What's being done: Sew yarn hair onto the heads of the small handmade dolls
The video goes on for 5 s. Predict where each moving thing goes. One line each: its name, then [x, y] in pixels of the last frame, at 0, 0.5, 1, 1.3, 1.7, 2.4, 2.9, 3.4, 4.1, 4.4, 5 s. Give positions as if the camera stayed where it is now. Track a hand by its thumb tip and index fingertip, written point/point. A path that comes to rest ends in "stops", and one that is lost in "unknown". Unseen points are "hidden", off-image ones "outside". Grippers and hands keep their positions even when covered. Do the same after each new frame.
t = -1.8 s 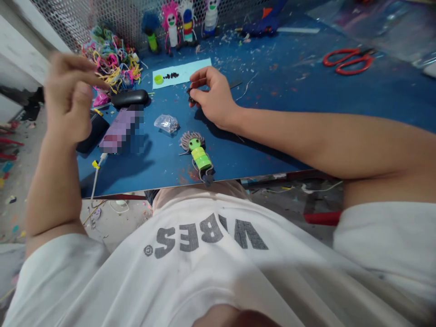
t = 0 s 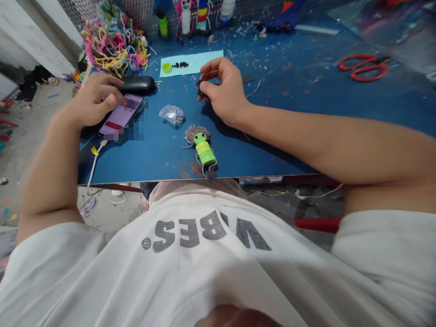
small clear plastic bag: [172, 114] [173, 116] [168, 90] [171, 99] [178, 101] [184, 101] [186, 105] [186, 107] [189, 103] [190, 101] [180, 112]
dark grey clay-like lump: [200, 88] [199, 87] [208, 82] [207, 91] [204, 100] [205, 105] [207, 101] [204, 107] [201, 114] [201, 113] [205, 102]
left hand: [116, 97]/[127, 107] [161, 127]/[171, 108] [177, 95]/[170, 102] [185, 101]/[171, 105] [187, 107]/[173, 105] [186, 105]/[177, 117] [185, 96]/[174, 110] [186, 97]/[177, 104] [186, 126]/[193, 93] [175, 111]/[186, 92] [182, 108]/[176, 82]
right hand: [192, 88]/[200, 75] [193, 78]/[197, 77] [202, 52]/[199, 77] [183, 90]/[190, 99] [176, 102]/[190, 111] [176, 109]/[191, 112] [181, 95]/[196, 109] [185, 95]/[197, 106] [183, 99]/[190, 111] [184, 103]/[192, 110] [189, 75]/[198, 98]

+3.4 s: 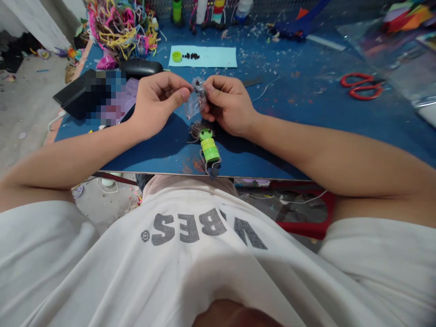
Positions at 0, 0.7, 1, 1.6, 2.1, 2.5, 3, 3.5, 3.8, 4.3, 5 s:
small clear plastic bag: [196, 98] [201, 93] [202, 92] [189, 102] [186, 113] [185, 120] [188, 102] [196, 103] [193, 98] [189, 104] [192, 108]
dark grey clay-like lump: [215, 100] [211, 107] [211, 106] [215, 96] [208, 81] [204, 93] [212, 87] [202, 89] [229, 65] [212, 87] [210, 85]
left hand: [199, 86]/[186, 94] [192, 119]/[204, 85] [184, 100]/[198, 82] [192, 99]/[189, 69] [191, 112]/[199, 84] [193, 122]/[200, 99] [193, 95]/[186, 93] [192, 109]/[192, 88] [191, 103]/[187, 76] [187, 89]/[185, 83] [195, 100]/[189, 85]
right hand: [199, 83]/[205, 99] [196, 87]/[199, 103] [196, 92]/[200, 103] [205, 63]/[207, 92] [198, 87]/[201, 71] [197, 77]/[197, 82] [213, 86]/[205, 80] [184, 85]/[191, 91] [201, 59]/[205, 77] [187, 82]/[187, 93] [208, 93]/[210, 80]

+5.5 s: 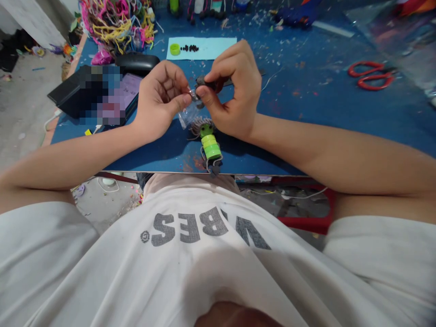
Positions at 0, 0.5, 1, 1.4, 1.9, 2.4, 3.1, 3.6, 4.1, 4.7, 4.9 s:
small clear plastic bag: [189, 107] [192, 100] [182, 94] [186, 93] [190, 93] [183, 91] [184, 88] [200, 79] [193, 85] [197, 93] [198, 95]
dark grey clay-like lump: [202, 84] [207, 71] [208, 80] [206, 74] [211, 72] [217, 72] [206, 88] [210, 89] [215, 90] hidden hidden
left hand: [200, 94]/[183, 91] [195, 87]/[174, 87] [181, 80]/[173, 78] [192, 87]/[178, 80] [196, 89]/[178, 83] [188, 85]/[168, 79] [182, 84]/[173, 79] [194, 94]/[197, 77] [201, 97]/[190, 89] [197, 90]/[191, 94] [199, 90]/[188, 99]
right hand: [199, 90]/[203, 89] [212, 63]/[215, 70] [211, 65]/[205, 69] [208, 66]/[207, 66] [211, 57]/[213, 63] [214, 51]/[211, 62] [202, 65]/[196, 88] [197, 73]/[200, 84] [187, 95]/[199, 100] [196, 81]/[208, 96] [196, 84]/[208, 96]

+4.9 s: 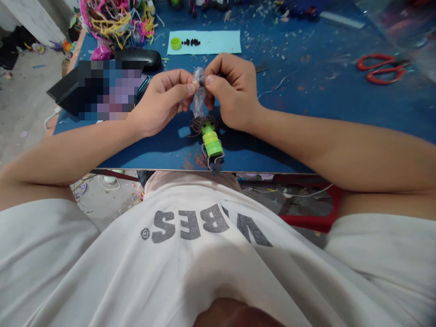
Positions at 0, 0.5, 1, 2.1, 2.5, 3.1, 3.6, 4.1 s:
small clear plastic bag: [199, 90] [198, 89] [199, 95] [188, 76] [191, 73] [189, 77] [190, 89] [194, 90]
dark grey clay-like lump: hidden hidden hidden [220, 71] [205, 79] [208, 89] [214, 83] [220, 80]
left hand: [200, 85]/[189, 94] [199, 87]/[193, 92] [200, 89]/[191, 94] [192, 77]/[185, 82] [190, 88]/[184, 85] [189, 89]/[181, 88] [191, 93]/[187, 89] [192, 84]/[188, 86]
right hand: [197, 79]/[209, 91] [197, 77]/[206, 94] [196, 83]/[206, 94] [223, 72]/[203, 71] [204, 81]/[199, 80] [205, 70]/[203, 87] [187, 93]/[196, 93] [198, 84]/[202, 92]

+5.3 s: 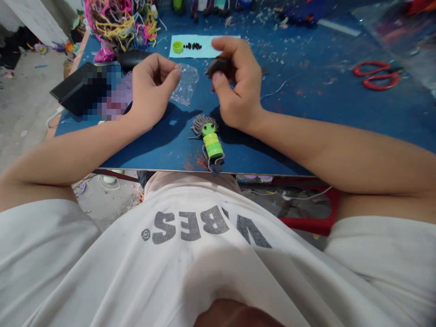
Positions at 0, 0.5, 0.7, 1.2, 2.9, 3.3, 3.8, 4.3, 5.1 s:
small clear plastic bag: [185, 84] [192, 96] [191, 88] [183, 79] [135, 33] [135, 33] [161, 36] [182, 39] hidden
dark grey clay-like lump: hidden [206, 83] [225, 64] [212, 82] [204, 65] [182, 83] hidden hidden [189, 84]
left hand: [184, 69]/[176, 75] [193, 83]/[186, 88] [190, 76]/[183, 78] [177, 60]/[170, 71] [137, 18]/outside [212, 79]/[199, 82] [166, 53]/[152, 106] [178, 83]/[177, 93] [206, 87]/[201, 90]

